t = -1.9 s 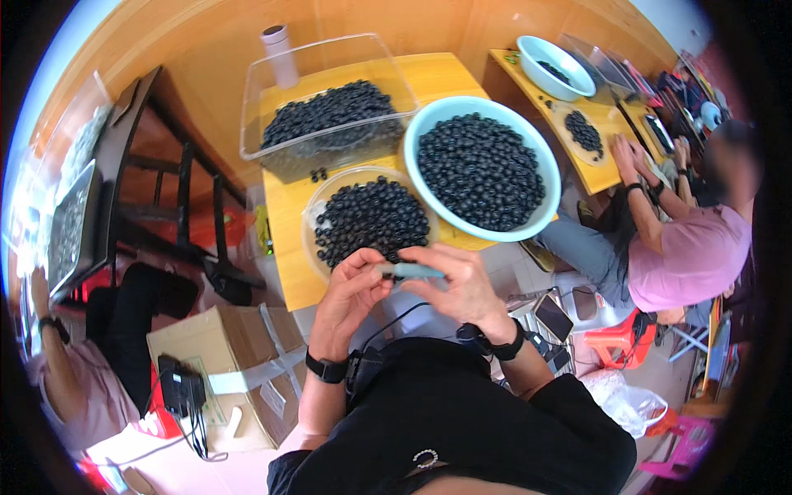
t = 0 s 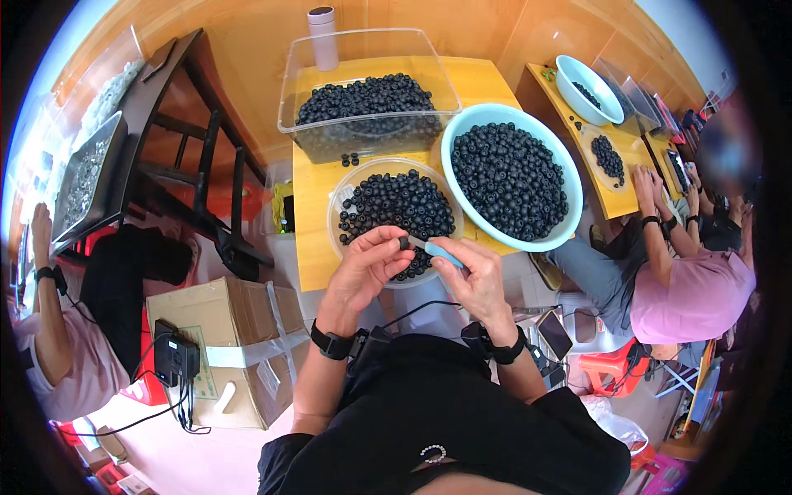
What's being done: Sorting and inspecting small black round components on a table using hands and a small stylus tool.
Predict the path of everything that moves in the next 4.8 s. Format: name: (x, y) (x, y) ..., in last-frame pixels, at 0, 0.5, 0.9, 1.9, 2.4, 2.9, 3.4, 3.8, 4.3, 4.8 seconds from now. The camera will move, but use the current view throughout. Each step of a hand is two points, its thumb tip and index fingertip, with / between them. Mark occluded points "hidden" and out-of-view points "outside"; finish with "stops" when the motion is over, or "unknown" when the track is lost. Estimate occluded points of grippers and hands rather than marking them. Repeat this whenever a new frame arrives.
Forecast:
small blue-handled blade tool: (436, 251) (426, 258) (456, 229) (542, 197) (455, 247) (449, 256) (446, 251) (452, 244) stops
round clear plastic bowl of black components: (395, 222) (395, 222) (395, 222) (395, 222) (394, 222) (377, 227) (380, 232) (392, 223) stops
small black round component: (403, 243) (403, 252) (402, 260) hidden hidden hidden hidden hidden hidden hidden
left hand: (392, 242)/(401, 231) (391, 247)/(398, 237) (389, 260)/(395, 252) (332, 243)/(325, 230) (356, 257)/(338, 237) (340, 283)/(313, 249) (343, 280)/(329, 252) (334, 248)/(309, 229) (388, 248)/(390, 235) (383, 243)/(385, 233)
right hand: (436, 260)/(438, 242) (427, 269)/(431, 247) (453, 239)/(455, 225) (532, 209)/(541, 198) (447, 252)/(457, 242) (436, 262)/(437, 241) (434, 261)/(436, 243) (439, 252)/(440, 243) (438, 254)/(440, 241) (443, 252)/(448, 236)

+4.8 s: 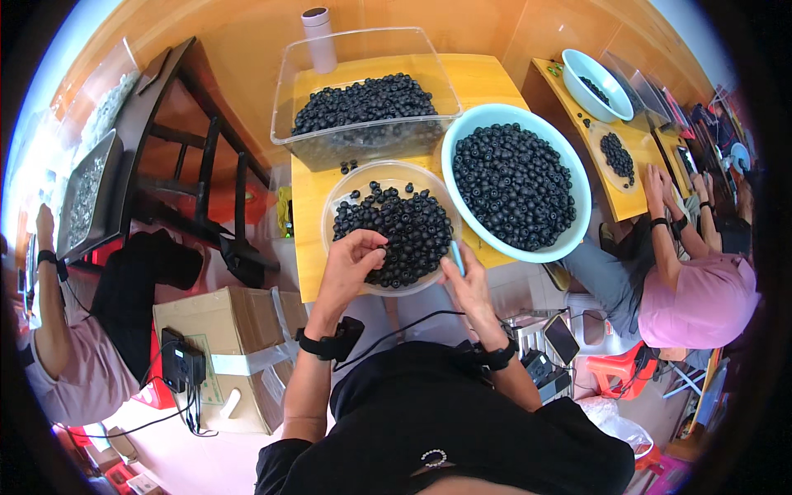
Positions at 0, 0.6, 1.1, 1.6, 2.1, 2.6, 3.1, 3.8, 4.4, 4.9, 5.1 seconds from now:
small blue-handled blade tool: (455, 255) (412, 273) (410, 272) (442, 242) (419, 268) (508, 219) (506, 225) (487, 247) (410, 278) (410, 277) (444, 239)
small black round component: hidden (391, 260) (390, 263) (383, 276) (401, 296) hidden hidden hidden hidden hidden hidden
small black round component: hidden hidden hidden hidden hidden hidden hidden (379, 256) (390, 265) (390, 269) (389, 294)
left hand: (383, 254)/(385, 243) (376, 261)/(383, 250) (377, 264)/(381, 256) (372, 282)/(372, 270) (391, 299)/(391, 278) (395, 275)/(391, 261) (370, 254)/(366, 242) (382, 264)/(378, 248) (376, 266)/(384, 255) (376, 270)/(382, 261) (377, 288)/(383, 277)
right hand: (447, 260)/(452, 243) (416, 284)/(410, 258) (416, 284)/(411, 258) (440, 252)/(438, 235) (400, 293)/(397, 285) (487, 235)/(489, 218) (500, 233)/(506, 220) (476, 251)/(480, 236) (416, 286)/(415, 268) (415, 287)/(414, 267) (445, 248)/(447, 236)

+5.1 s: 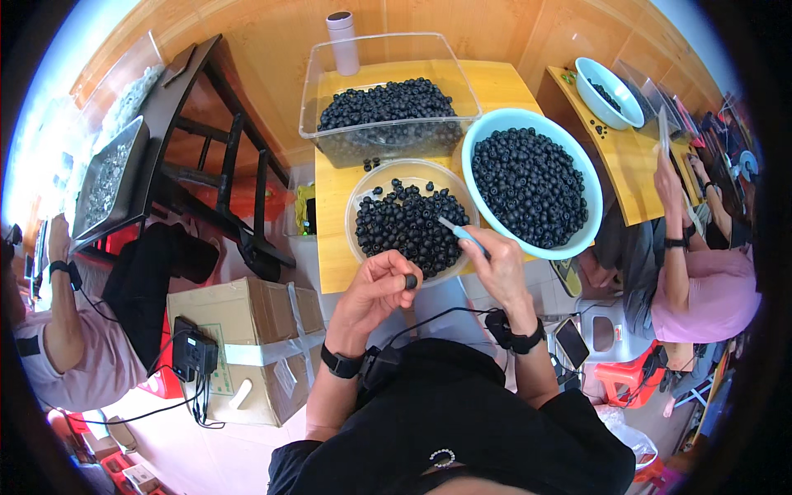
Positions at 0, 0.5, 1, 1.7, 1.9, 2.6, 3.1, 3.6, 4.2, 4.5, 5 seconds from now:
small blue-handled blade tool: (462, 234) (430, 271) (449, 250) (521, 206) (545, 203) (525, 217) (484, 245) (436, 264) (432, 265) (460, 243) (448, 275)
small black round component: (410, 282) (412, 260) (411, 272) hidden hidden hidden hidden hidden hidden hidden hidden
small black round component: hidden hidden hidden hidden hidden hidden (411, 240) (414, 251) (410, 256) (412, 279) hidden
left hand: (398, 276)/(404, 266) (398, 262)/(404, 251) (399, 268)/(403, 260) (408, 263)/(406, 251) (385, 250)/(384, 242) (412, 236)/(412, 225) (400, 238)/(405, 230) (400, 249)/(407, 240) (398, 255)/(398, 252) (403, 285)/(402, 278) (428, 277)/(427, 264)
right hand: (463, 242)/(464, 231) (436, 284)/(435, 264) (450, 262)/(452, 244) (513, 216)/(520, 198) (538, 209)/(544, 194) (522, 225)/(527, 215) (482, 250)/(485, 233) (436, 274)/(440, 258) (433, 276)/(435, 260) (459, 250)/(460, 239) (445, 286)/(443, 271)

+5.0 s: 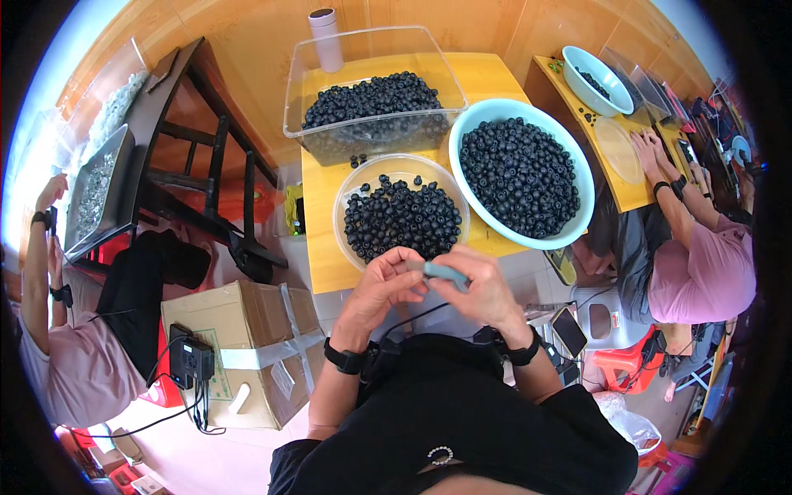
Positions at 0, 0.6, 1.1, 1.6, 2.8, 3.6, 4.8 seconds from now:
small blue-handled blade tool: (439, 271) (523, 208) (501, 225) (423, 259) (426, 270) (525, 212) (431, 258)
small black round component: hidden hidden (393, 229) (402, 247) (417, 276) hidden hidden
left hand: (419, 273)/(418, 260) (375, 231)/(374, 216) (389, 233)/(387, 220) (390, 250)/(395, 238) (405, 274)/(404, 257) (397, 219)/(395, 201) (398, 246)/(407, 231)
right hand: (437, 282)/(434, 267) (520, 217)/(526, 204) (495, 235)/(498, 217) (430, 269)/(428, 250) (417, 286)/(417, 266) (516, 217)/(523, 204) (434, 269)/(435, 256)

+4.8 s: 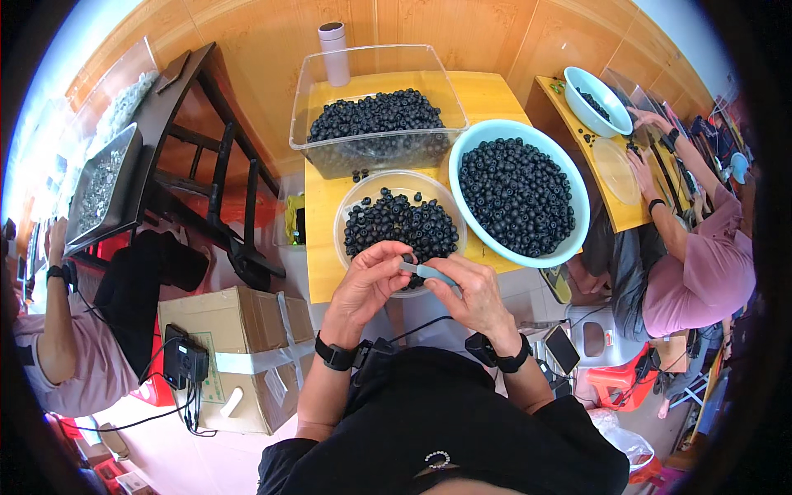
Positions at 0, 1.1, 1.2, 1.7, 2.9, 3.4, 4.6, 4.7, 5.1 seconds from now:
small blue-handled blade tool: (427, 272) (446, 260) (440, 264) (424, 278) (532, 226) (438, 268) (441, 253) (434, 260) (423, 278)
small black round component: (408, 259) (405, 271) (412, 271) (415, 291) hidden hidden hidden hidden hidden
left hand: (396, 260)/(405, 245) (394, 270)/(398, 260) (400, 272)/(403, 260) (404, 290)/(403, 275) (401, 264)/(400, 253) (390, 258)/(396, 246) (388, 271)/(393, 261) stops
right hand: (429, 283)/(431, 270) (439, 271)/(443, 256) (426, 282)/(430, 260) (412, 301)/(416, 287) (523, 235)/(530, 225) (440, 276)/(442, 262) (444, 259)/(443, 252) (436, 268)/(437, 257) (426, 289)/(429, 276)

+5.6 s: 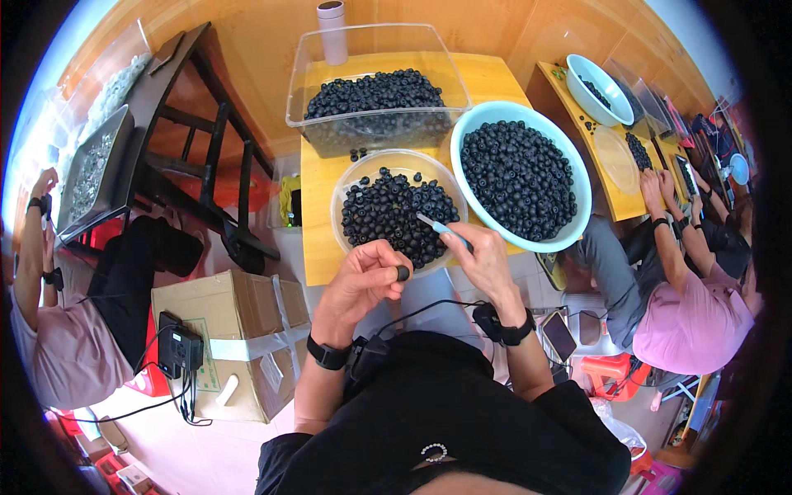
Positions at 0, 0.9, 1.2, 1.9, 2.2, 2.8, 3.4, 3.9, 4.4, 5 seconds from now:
small blue-handled blade tool: (444, 230) (563, 207) (556, 207) (558, 225) (497, 242) (437, 258) (422, 260) (436, 232) (422, 268) (416, 269)
small black round component: hidden hidden hidden (395, 238) (400, 240) (403, 244) (404, 250) (399, 270) (401, 255) hidden
left hand: (391, 269)/(393, 259) (377, 239)/(376, 233) (388, 249)/(387, 238) (388, 234)/(396, 229) (388, 234)/(399, 229) (393, 249)/(402, 231) (392, 251)/(396, 240) (389, 265)/(390, 258) (389, 257)/(392, 245) (388, 266)/(389, 251)
right hand: (444, 236)/(445, 233) (557, 217)/(566, 207) (550, 217)/(559, 207) (550, 225)/(554, 217) (487, 245)/(490, 235) (437, 265)/(439, 252) (422, 271)/(428, 257) (439, 250)/(444, 240) (423, 281)/(431, 265) (415, 280)/(417, 256)

